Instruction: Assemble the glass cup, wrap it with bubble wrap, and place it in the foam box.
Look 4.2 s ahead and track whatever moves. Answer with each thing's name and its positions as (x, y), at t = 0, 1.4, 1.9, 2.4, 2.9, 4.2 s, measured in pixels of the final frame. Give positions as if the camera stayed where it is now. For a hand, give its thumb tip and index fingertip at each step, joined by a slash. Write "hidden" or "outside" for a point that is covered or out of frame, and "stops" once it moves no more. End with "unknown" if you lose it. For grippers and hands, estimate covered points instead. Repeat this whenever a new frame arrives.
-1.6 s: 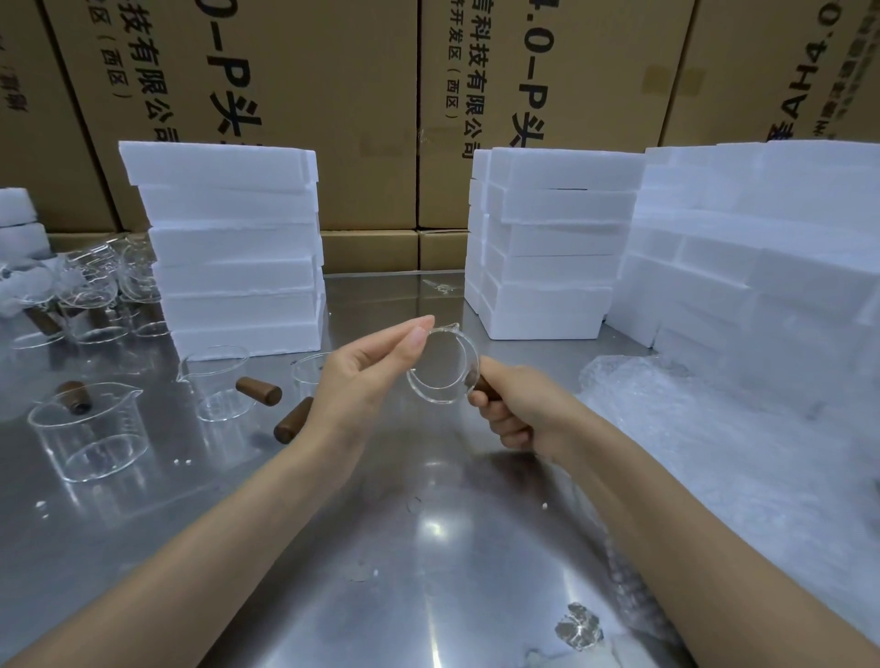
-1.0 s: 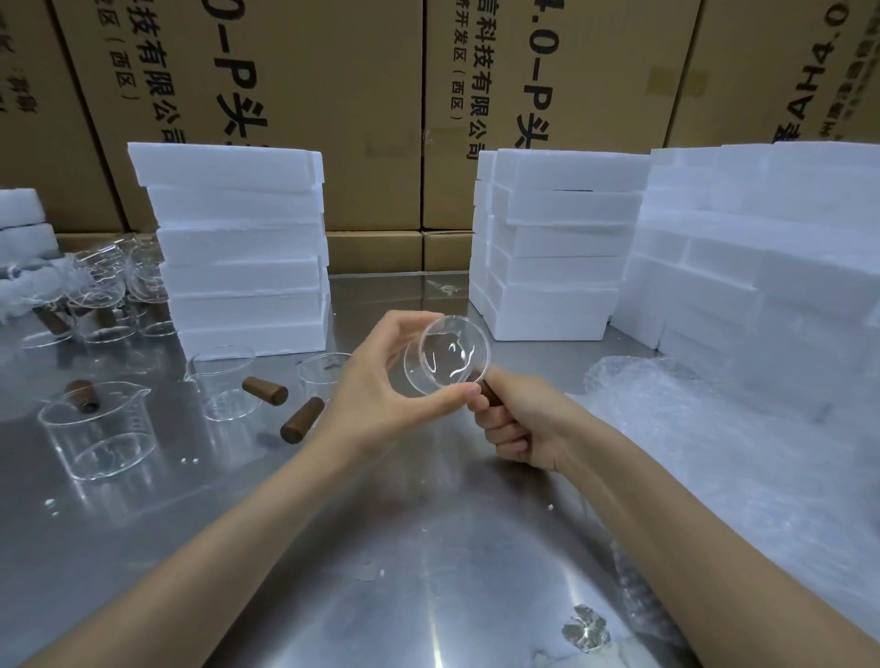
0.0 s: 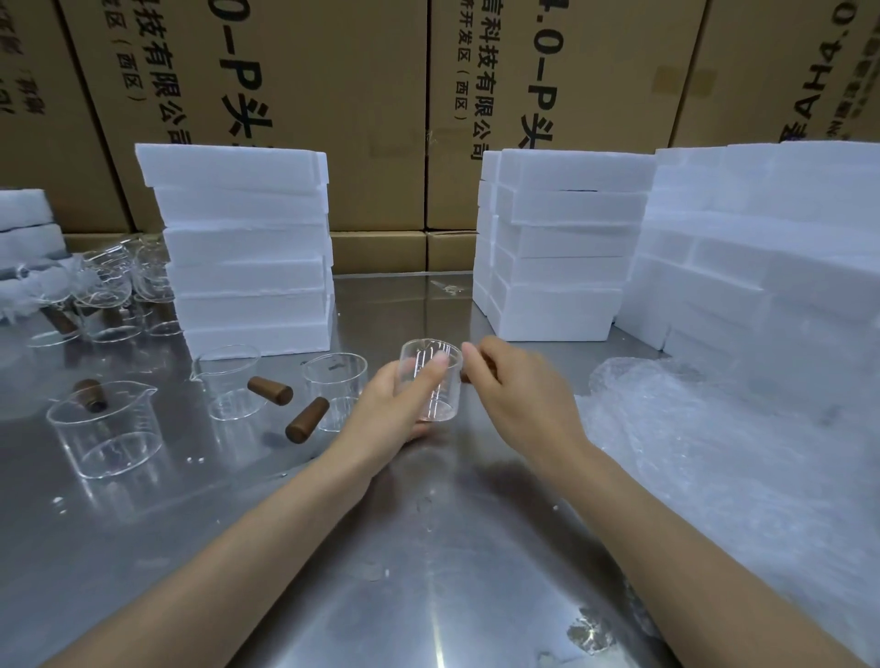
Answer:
glass cup with wooden handle: (430, 379) (429, 344) (448, 345) (456, 338) (447, 351) (439, 343)
left hand: (447, 351)/(450, 359) (477, 391)/(411, 295) (472, 382)/(435, 312) (466, 388)/(417, 299) (455, 377)/(421, 305) (460, 355)/(429, 324)
right hand: (464, 341)/(475, 385) (479, 329)/(462, 346) (496, 314)/(463, 348) (465, 321)/(445, 325) (434, 351)/(461, 336) (444, 350)/(461, 331)

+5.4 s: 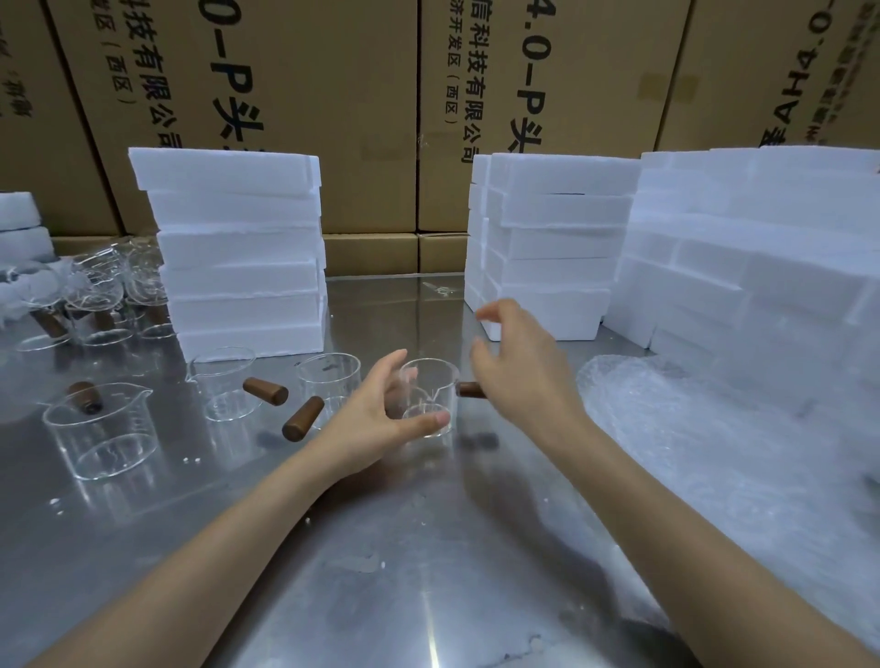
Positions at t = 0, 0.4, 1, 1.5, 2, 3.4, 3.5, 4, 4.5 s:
glass cup with wooden handle: (428, 397) (427, 401) (427, 401) (427, 401) (421, 398) (493, 309) (488, 310) (497, 329) (479, 346)
bubble wrap bag: (685, 441) (652, 435) (556, 274) (400, 306) (388, 279) (422, 411) (421, 413) (434, 393) (431, 384)
left hand: (447, 419)/(409, 346) (448, 413)/(403, 341) (445, 362)/(402, 300) (374, 327)/(351, 293) (369, 321)/(348, 278) (511, 458)/(422, 456) (503, 458)/(431, 450) (460, 429)/(472, 431) (468, 406)/(440, 417)
right hand: (481, 330)/(478, 303) (594, 373)/(626, 371) (594, 133)/(595, 178) (493, 245)/(481, 271) (449, 364)/(467, 397) (530, 311)/(525, 328) (524, 311)/(525, 327) (533, 323)/(534, 333) (511, 333)/(514, 343)

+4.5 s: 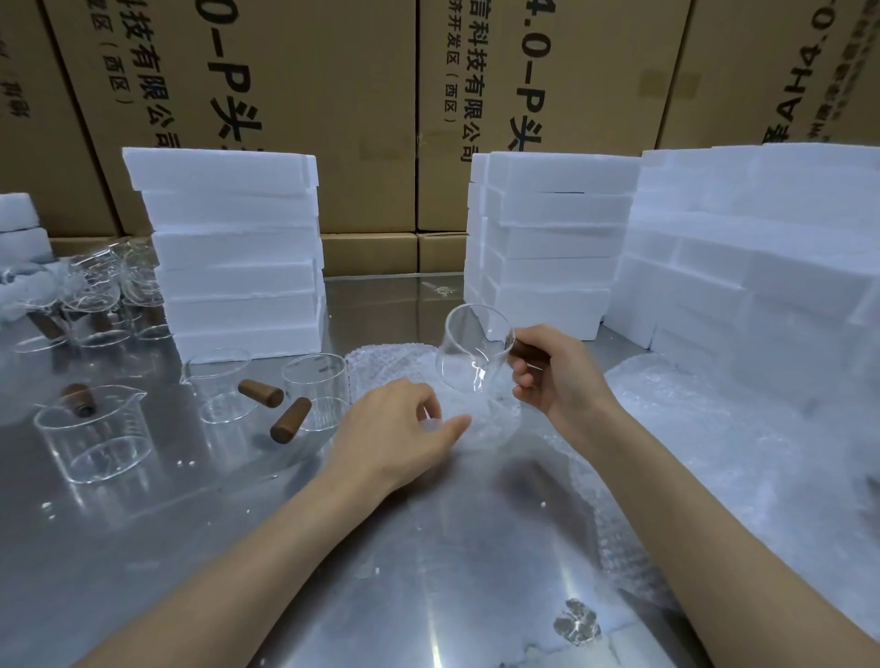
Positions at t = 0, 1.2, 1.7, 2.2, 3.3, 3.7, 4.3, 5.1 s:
glass cup with wooden handle: (474, 348) (451, 347) (447, 351) (442, 356) (453, 379) (419, 370) (434, 394) (440, 421)
bubble wrap bag: (426, 386) (444, 357) (423, 345) (460, 359) (494, 385) (457, 350) (463, 358) (442, 379)
left hand: (466, 408)/(437, 419) (410, 330)/(417, 334) (510, 363)/(519, 362) (435, 391)/(413, 315) (478, 429)/(464, 330) (428, 348)/(409, 326) (453, 409)/(445, 370) (469, 411)/(477, 371)
right hand: (509, 334)/(512, 344) (491, 330)/(488, 344) (464, 370)/(467, 371) (480, 349)/(453, 345) unknown

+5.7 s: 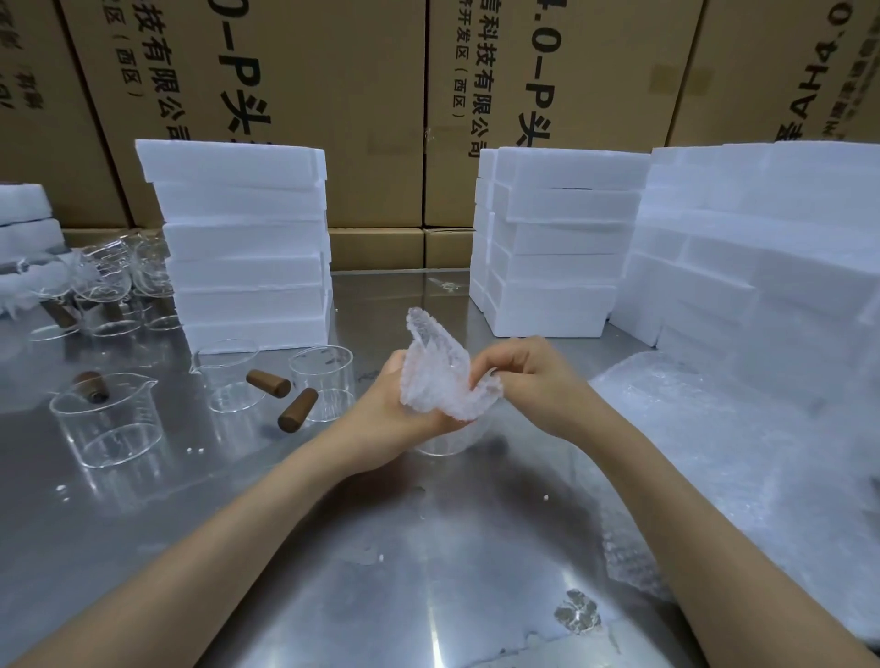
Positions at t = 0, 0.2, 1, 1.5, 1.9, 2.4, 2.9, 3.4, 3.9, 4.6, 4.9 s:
bubble wrap bag: (444, 386) (442, 385) (445, 410) (436, 410) (432, 406) (448, 413) stops
white foam box lid: (227, 163) (227, 163) (227, 163) (227, 163) (227, 163) (227, 163) (229, 162) (247, 137) (432, 229) (463, 334) (466, 338)
white foam box base: (235, 204) (235, 204) (235, 204) (235, 204) (235, 204) (235, 204) (238, 200) (247, 180) (418, 271) (448, 377) (424, 367)
left hand: (481, 413)/(475, 373) (475, 407)/(452, 357) (460, 416)/(430, 421) (458, 410)/(433, 418) (451, 408)/(432, 422) (294, 220)/(311, 219) (153, 151)/(182, 177) (167, 131)/(196, 152) (368, 229)/(379, 239) (436, 335)/(388, 353) (420, 334)/(375, 295)
right hand: (499, 385)/(462, 395) (494, 382)/(455, 398) (488, 390)/(425, 366) (475, 405)/(438, 400) (472, 404)/(428, 403) (491, 335)/(434, 330) (322, 208)/(336, 188) (331, 195)/(324, 175) (498, 290)/(495, 258) (544, 392)/(537, 376) (540, 366)/(560, 360)

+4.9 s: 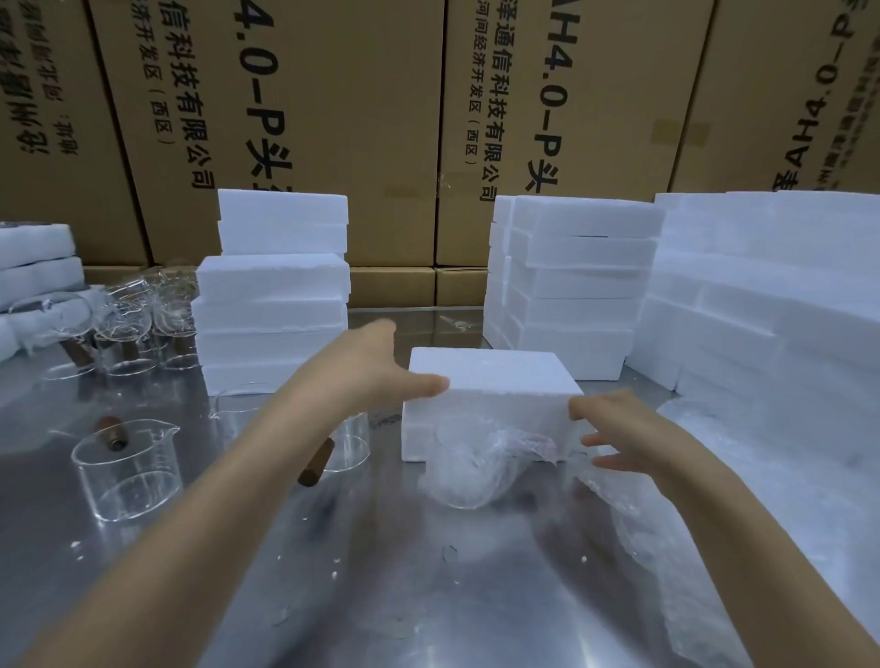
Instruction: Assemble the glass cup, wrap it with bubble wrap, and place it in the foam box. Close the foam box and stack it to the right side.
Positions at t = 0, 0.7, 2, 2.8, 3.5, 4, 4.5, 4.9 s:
glass cup with wooden handle: (469, 466) (470, 467) (446, 394) hidden hidden hidden hidden hidden
bubble wrap bag: (474, 461) (476, 463) (448, 390) hidden hidden hidden hidden hidden
white foam box lid: (492, 386) (479, 316) (441, 269) (469, 378) (473, 374) (434, 329) (442, 312) (453, 312)
white foam box base: (488, 435) (488, 435) (488, 435) (488, 435) (480, 419) (441, 358) (448, 341) (457, 341)
left hand: (448, 382)/(399, 340) (469, 327)/(445, 340) (428, 284)/(422, 305) (480, 399)/(447, 344) (455, 429)/(441, 345) (425, 367)/(401, 319) (423, 343)/(410, 307) (428, 338)/(420, 306)
right hand: (568, 414)/(585, 407) (515, 423)/(515, 444) (477, 381)/(490, 397) (533, 358)/(533, 355) (551, 359)/(546, 374) (530, 373)/(523, 391) (512, 377)/(507, 394) (510, 377)/(506, 396)

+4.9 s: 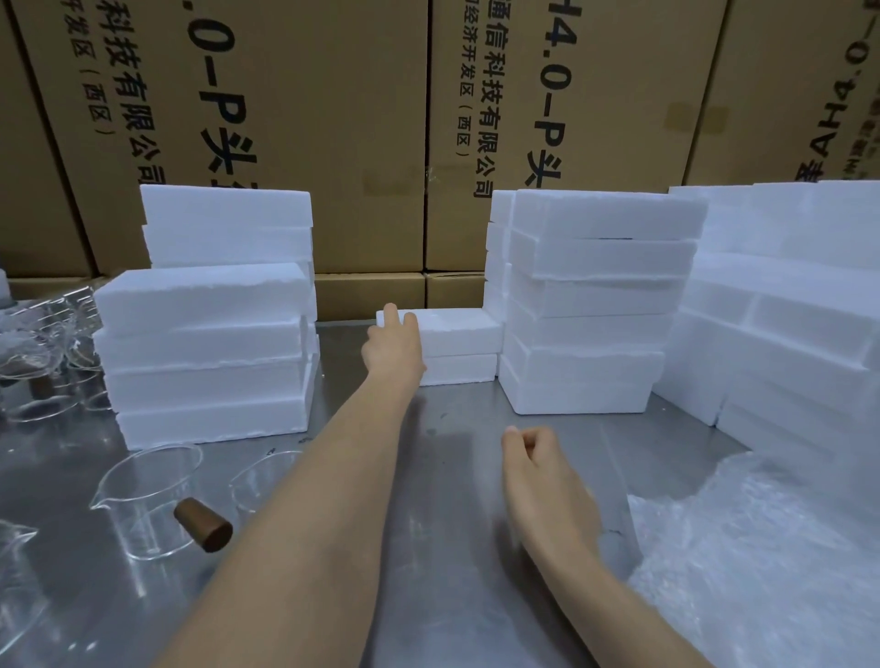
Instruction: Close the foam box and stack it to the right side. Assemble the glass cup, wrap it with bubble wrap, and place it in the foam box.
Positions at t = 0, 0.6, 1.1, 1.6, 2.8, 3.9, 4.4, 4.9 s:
glass cup with wooden handle: (268, 489) (268, 489) (314, 508) (382, 507) (399, 477) (430, 479) (412, 498) (412, 470)
left hand: (413, 362)/(403, 322) (419, 403)/(379, 371) (360, 496)/(326, 455) (388, 420)/(366, 466) (475, 460)/(410, 420) (448, 525)/(435, 414) (469, 458)/(422, 426) (458, 440)/(436, 445)
right hand: (516, 423)/(510, 445) (516, 426)/(510, 445) (524, 438)/(513, 454) (451, 456)/(433, 489) (473, 415)/(453, 504) (501, 427)/(476, 502) (484, 428)/(458, 505) (471, 423)/(458, 466)

